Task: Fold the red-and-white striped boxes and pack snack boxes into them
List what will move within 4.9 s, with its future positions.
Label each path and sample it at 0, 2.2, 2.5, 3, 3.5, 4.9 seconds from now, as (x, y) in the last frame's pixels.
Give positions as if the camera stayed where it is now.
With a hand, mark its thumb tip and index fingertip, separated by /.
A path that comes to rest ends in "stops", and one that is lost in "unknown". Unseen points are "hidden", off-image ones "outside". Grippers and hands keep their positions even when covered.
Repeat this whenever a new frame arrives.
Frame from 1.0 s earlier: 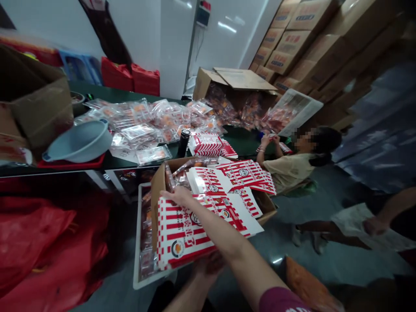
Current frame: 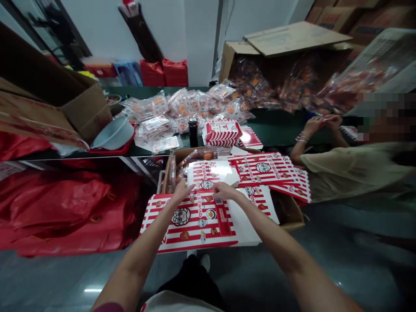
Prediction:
stack of flat red-and-white striped boxes: (198, 208) (209, 201) (208, 201) (207, 201) (210, 197) (212, 200)
left hand: (194, 184)/(191, 181) (197, 171)/(194, 166) (196, 171)/(193, 165) (196, 172)/(194, 167) (198, 172)/(196, 166) (201, 173)/(199, 167)

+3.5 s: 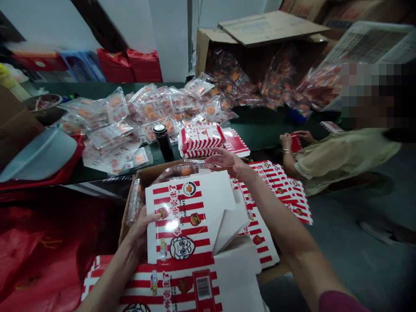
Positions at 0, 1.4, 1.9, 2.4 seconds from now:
stack of flat red-and-white striped boxes: (185, 260) (190, 263) (187, 265) (182, 277)
right hand: (234, 169)/(211, 153) (245, 193)/(227, 160) (153, 192)/(158, 192) (162, 214)/(163, 217)

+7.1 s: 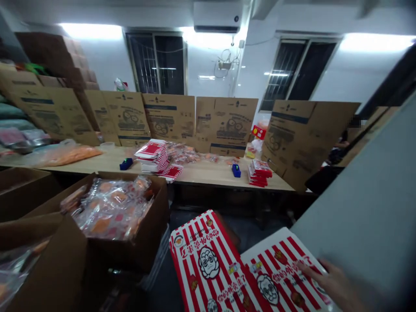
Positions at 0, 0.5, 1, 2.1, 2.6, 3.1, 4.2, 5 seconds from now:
stack of flat red-and-white striped boxes: (244, 273) (165, 174) (115, 147) (103, 167) (101, 159) stops
red-and-white striped folding box: hidden hidden hidden hidden (111, 191) (113, 193) (181, 188) (215, 159)

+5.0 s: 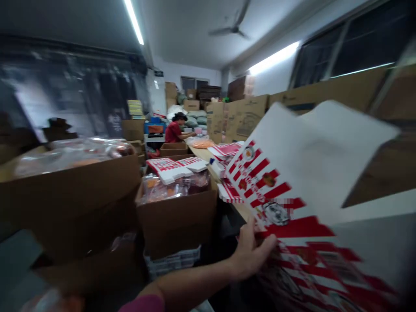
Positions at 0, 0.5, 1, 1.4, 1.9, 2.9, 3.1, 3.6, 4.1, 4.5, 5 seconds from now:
red-and-white striped folding box: (312, 212) (278, 257) (289, 256) (328, 266) (338, 300) (338, 294) (331, 292) (330, 291) (324, 291) (325, 281) (330, 301)

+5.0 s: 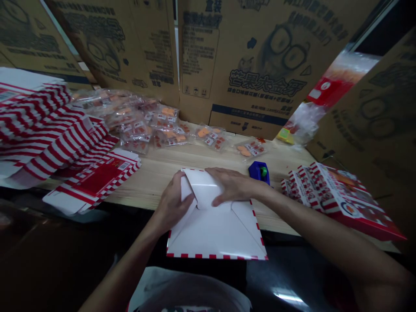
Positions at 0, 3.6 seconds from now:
red-and-white striped folding box: (216, 218) (206, 151)
bunch of red snack boxes: (351, 201) (378, 243)
left hand: (190, 194)/(187, 174) (315, 199)/(311, 204)
right hand: (213, 205)/(202, 173) (405, 285)/(391, 274)

